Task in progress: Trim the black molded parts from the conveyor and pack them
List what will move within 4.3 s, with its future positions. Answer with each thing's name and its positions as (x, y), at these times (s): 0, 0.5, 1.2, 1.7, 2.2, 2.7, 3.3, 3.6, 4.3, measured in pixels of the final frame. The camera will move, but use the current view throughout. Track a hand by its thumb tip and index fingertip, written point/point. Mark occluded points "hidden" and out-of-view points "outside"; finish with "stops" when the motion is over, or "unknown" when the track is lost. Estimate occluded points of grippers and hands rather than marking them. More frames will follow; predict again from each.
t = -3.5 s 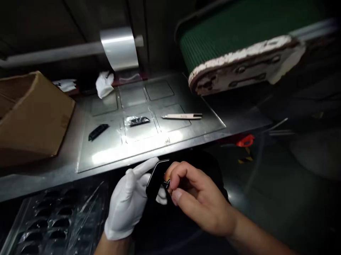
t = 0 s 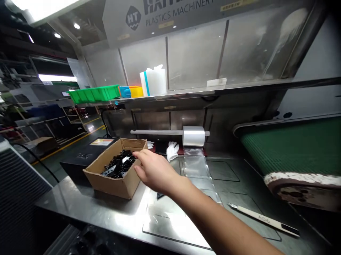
beige trimming knife: (265, 220) (245, 212) outside outside outside outside outside outside outside
right hand: (135, 165)/(131, 152) (251, 212)/(242, 203) outside outside outside outside outside outside outside

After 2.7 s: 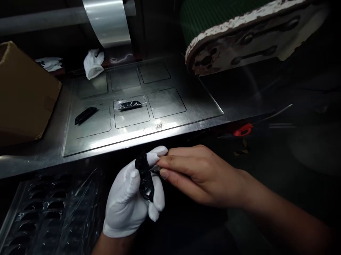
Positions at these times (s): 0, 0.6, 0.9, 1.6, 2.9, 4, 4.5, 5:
black molded plastic part: (145, 177) (148, 176) (147, 173) (146, 175) (145, 171) (137, 171) (144, 171) (144, 171)
beige trimming knife: (156, 169) (161, 174) (159, 184) (170, 159) hidden (161, 168) (166, 172) (167, 170)
left hand: (135, 166)/(158, 154) (139, 165)/(165, 155) (140, 164)/(163, 158) (138, 167)/(158, 158) (137, 166)/(152, 157) (131, 172)/(137, 159) (137, 168)/(143, 158) (140, 170)/(144, 158)
right hand: (166, 178)/(154, 170) (170, 179)/(154, 171) (170, 186)/(153, 176) (180, 167)/(163, 154) unknown

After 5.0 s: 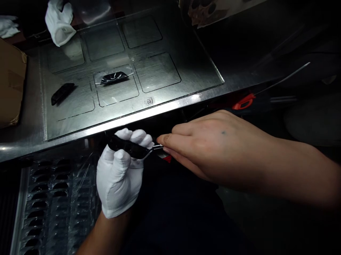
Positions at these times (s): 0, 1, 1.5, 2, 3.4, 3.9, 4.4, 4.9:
black molded plastic part: (129, 147) (126, 153) (148, 147) (154, 145) (156, 146) (140, 146) (139, 128) (149, 90)
beige trimming knife: (158, 147) (181, 67) (195, 69) stops
red air blow gun: (244, 102) (244, 101) (244, 100) outside (264, 103) (246, 101) stops
left hand: (123, 146)/(128, 134) (118, 157)/(121, 139) unknown
right hand: (174, 148)/(169, 146) (184, 65)/(176, 62) (224, 105)/(220, 106) outside/(316, 104) (251, 105)/(250, 99) (182, 133)/(180, 132) (157, 132)/(155, 131) (165, 110)/(165, 115)

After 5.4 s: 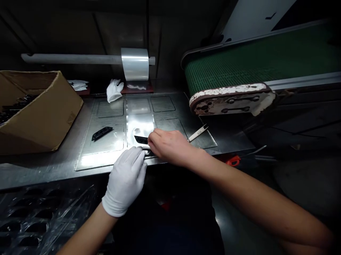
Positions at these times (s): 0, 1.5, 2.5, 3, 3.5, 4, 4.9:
black molded plastic part: (143, 140) (134, 140) (142, 139) stops
black molded plastic part: (146, 152) (140, 153) (149, 152) (140, 155) (145, 203) (76, 219) hidden
beige trimming knife: (198, 133) hidden (179, 130) (178, 132) (189, 133) stops
left hand: (144, 164)/(148, 153) (128, 148)/(132, 141) (144, 156)/(150, 152) (135, 155)/(145, 156) (139, 202)/(149, 203) (79, 218)/(80, 224) (24, 235)/outside
right hand: (150, 142)/(154, 142) (147, 142)/(146, 144) (184, 132)/(177, 126) (185, 132)/(178, 129) (149, 208)/(149, 212) (134, 212)/(134, 213) (169, 177)/(168, 178)

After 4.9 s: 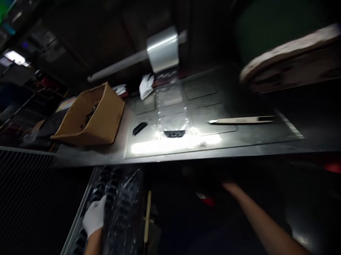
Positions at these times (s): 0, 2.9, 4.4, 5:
black molded plastic part: hidden (220, 180) (215, 202) (212, 201)
small black plastic sprue: hidden (233, 172) (229, 199) (221, 194)
left hand: (107, 194)/(106, 204) (206, 174)/(217, 165) (194, 173)/(225, 177) (207, 197)/(222, 184)
right hand: (213, 173)/(212, 174) (240, 172)/(247, 173) (236, 210)/(233, 201) (232, 207)/(225, 196)

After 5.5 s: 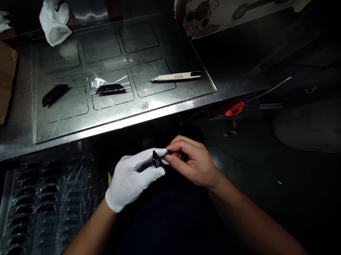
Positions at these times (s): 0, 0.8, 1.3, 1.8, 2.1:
black molded plastic part: (157, 160) (134, 150) (127, 159) (121, 167) (140, 159)
beige trimming knife: (177, 76) (177, 76) (177, 76) (177, 76) (167, 75)
small black plastic sprue: (169, 152) (174, 139) hidden hidden hidden
left hand: (163, 168)/(163, 151) (136, 154)/(140, 144) unknown
right hand: (165, 160)/(164, 155) (170, 147)/(170, 140) unknown

